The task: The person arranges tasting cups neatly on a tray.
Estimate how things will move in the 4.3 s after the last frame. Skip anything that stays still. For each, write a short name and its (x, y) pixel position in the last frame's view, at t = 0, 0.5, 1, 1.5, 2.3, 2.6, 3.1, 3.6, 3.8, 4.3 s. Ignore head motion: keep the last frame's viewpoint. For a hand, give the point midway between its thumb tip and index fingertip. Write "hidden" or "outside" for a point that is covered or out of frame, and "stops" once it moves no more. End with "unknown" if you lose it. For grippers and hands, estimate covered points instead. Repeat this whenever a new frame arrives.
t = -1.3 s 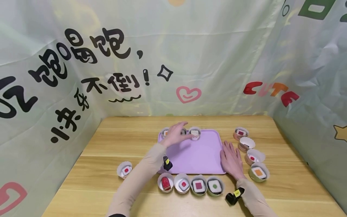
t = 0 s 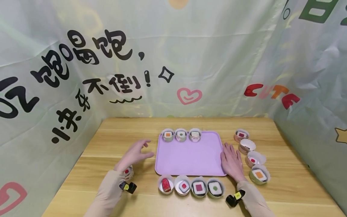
tasting cup with red-dot sushi piece: (127, 172) (127, 172) (127, 172) (127, 172) (127, 172) (128, 169) (130, 164) (136, 157) (138, 153) (141, 147)
left hand: (155, 148) (144, 159) (141, 166) (138, 173) (133, 177) (134, 174) (136, 168) (143, 158) (144, 154) (147, 148)

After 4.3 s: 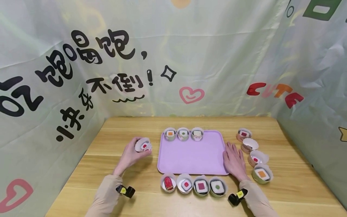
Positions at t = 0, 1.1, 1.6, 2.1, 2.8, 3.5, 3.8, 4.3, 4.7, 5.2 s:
tasting cup with red-dot sushi piece: (144, 146) (163, 138) (176, 133) (187, 128) (198, 127) (210, 131) (212, 132) (213, 133) stops
left hand: (150, 146) (170, 140) (182, 135) (192, 129) (204, 128) (214, 131) (215, 133) stops

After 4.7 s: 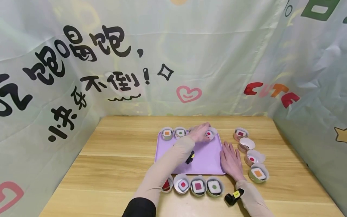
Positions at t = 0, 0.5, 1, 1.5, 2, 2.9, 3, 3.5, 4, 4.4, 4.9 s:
left hand: (213, 134) (213, 135) (212, 135) (213, 133) (212, 133) (211, 132) (211, 132) (206, 131) (195, 132) (179, 134) (162, 140)

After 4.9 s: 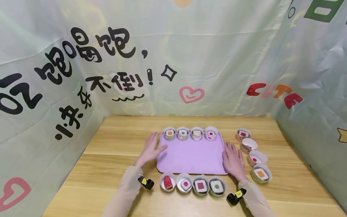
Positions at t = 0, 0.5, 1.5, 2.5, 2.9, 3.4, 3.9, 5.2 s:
left hand: (165, 140) (160, 150) (162, 154) stops
right hand: (228, 148) (229, 148) (228, 148) (227, 138) (232, 127) (238, 127) (238, 132) (243, 136)

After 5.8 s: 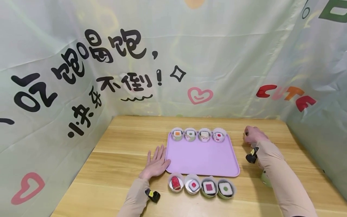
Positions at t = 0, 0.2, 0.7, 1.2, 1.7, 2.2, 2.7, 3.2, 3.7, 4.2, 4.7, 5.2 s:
pink tasting cup with maroon-square sushi piece: (248, 134) (249, 133) (247, 130) (243, 126) (236, 122) (228, 122) (214, 126) (200, 131) (188, 137) (182, 140) (178, 143) (178, 146)
right hand: (250, 136) (250, 134) (248, 131) (243, 126) (236, 122) (228, 121) (213, 125) (198, 132) (187, 138) (180, 140) (177, 143) (177, 145)

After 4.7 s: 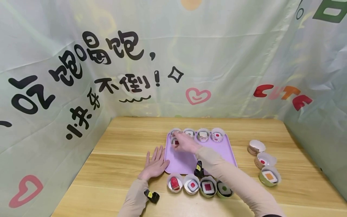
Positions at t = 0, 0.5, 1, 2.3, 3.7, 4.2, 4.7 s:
right hand: (176, 143) (175, 146) (177, 145) (178, 147) (183, 144) (190, 140) (196, 140)

